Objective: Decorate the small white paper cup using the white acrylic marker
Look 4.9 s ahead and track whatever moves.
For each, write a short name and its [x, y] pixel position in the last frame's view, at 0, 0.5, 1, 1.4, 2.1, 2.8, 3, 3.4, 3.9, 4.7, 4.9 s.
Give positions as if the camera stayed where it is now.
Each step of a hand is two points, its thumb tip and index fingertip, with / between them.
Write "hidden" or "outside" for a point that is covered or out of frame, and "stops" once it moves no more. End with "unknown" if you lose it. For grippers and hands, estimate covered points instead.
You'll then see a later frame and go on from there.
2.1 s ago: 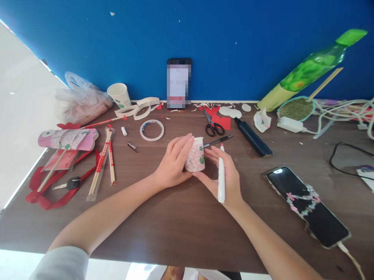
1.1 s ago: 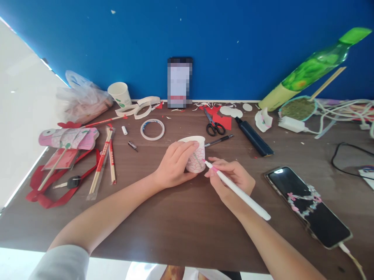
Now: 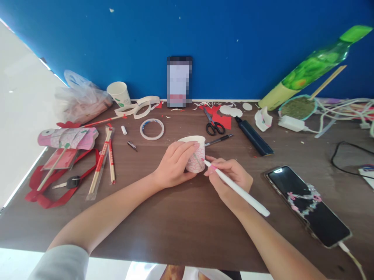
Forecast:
white acrylic marker: [236, 187] [234, 187] [237, 190] [239, 189] [240, 192] [241, 190] [241, 190] [241, 193] [241, 192] [233, 170] [232, 164]
left hand: [196, 167]/[199, 144] [197, 167]/[200, 145] [196, 165]/[199, 143] [195, 165]/[199, 143] [196, 165]/[198, 141] [195, 164]/[198, 141] [194, 164]/[197, 140] [196, 164]/[199, 141] [195, 164]/[199, 141] [191, 161]/[194, 137] [191, 160]/[192, 136]
right hand: [208, 168]/[213, 170] [207, 167]/[210, 169] [207, 169]/[212, 173] [209, 168]/[213, 172] [208, 171]/[212, 176] [214, 168]/[216, 170] [214, 168]/[218, 170] [210, 173]/[213, 178] [209, 171]/[214, 177] [221, 152]/[214, 150] [220, 148]/[217, 145]

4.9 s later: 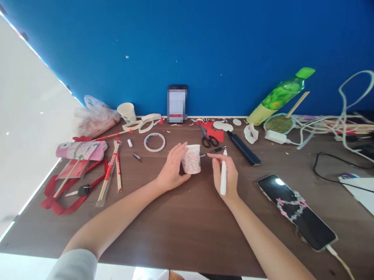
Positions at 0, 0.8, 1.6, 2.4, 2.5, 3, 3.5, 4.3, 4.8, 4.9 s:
paper cup with pink scale pattern and green print: [192, 159] [189, 157] [184, 149] [187, 155] [187, 155] [191, 157] [192, 160] stops
white acrylic marker: [224, 173] [211, 169] [225, 166] [235, 175] [232, 175] [230, 184] [228, 185] [228, 184] [231, 182] [230, 182]
left hand: [189, 170]/[189, 148] [186, 168]/[182, 142] [185, 160]/[171, 138] [191, 168]/[179, 143] [190, 168]/[180, 143] [192, 170]/[185, 145] [193, 172]/[191, 149] stops
right hand: [214, 159]/[211, 157] [199, 168]/[206, 159] [217, 156]/[220, 153] [221, 161]/[209, 154] [213, 159]/[206, 156] [204, 170]/[207, 174] [202, 169]/[207, 174] [201, 168]/[207, 174] [205, 166]/[210, 172] [204, 166]/[210, 173]

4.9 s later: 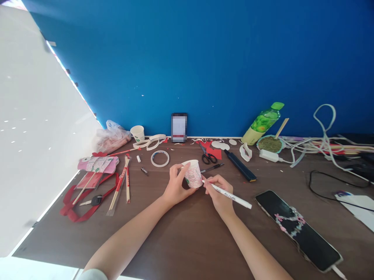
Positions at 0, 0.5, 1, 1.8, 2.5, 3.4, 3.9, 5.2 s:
white acrylic marker: [226, 194] [226, 193] [228, 192] [227, 193] [228, 194] [224, 198] [223, 201] [220, 200]
right hand: [203, 179]/[209, 186] [203, 180]/[208, 185] [205, 181]/[209, 185] [204, 181]/[208, 186] [205, 183]/[210, 188] [201, 185]/[205, 190] [203, 184]/[204, 182] [200, 187]/[201, 187]

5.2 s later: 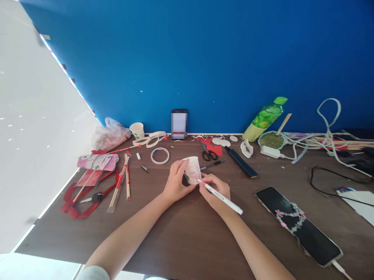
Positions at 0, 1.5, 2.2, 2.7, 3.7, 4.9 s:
left hand: [194, 182]/[189, 160] [194, 183]/[189, 159] [188, 181]/[181, 155] [188, 179]/[183, 156] [188, 181]/[184, 158] [189, 180]/[188, 160]

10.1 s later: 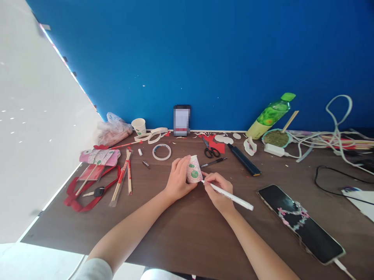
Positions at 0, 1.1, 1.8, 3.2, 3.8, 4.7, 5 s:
white acrylic marker: [227, 195] [225, 196] [224, 194] [221, 187] [217, 181] [222, 183] [219, 183]
left hand: [195, 178]/[190, 157] [196, 178]/[191, 157] [197, 178]/[192, 158] [192, 180]/[187, 153] [195, 176]/[185, 156] [197, 176]/[183, 153] [198, 177]/[181, 153]
right hand: [205, 181]/[206, 185] [203, 180]/[204, 183] [202, 180]/[202, 181] [208, 172]/[207, 169] [197, 179]/[207, 162] [202, 176]/[210, 162] [199, 177]/[208, 163]

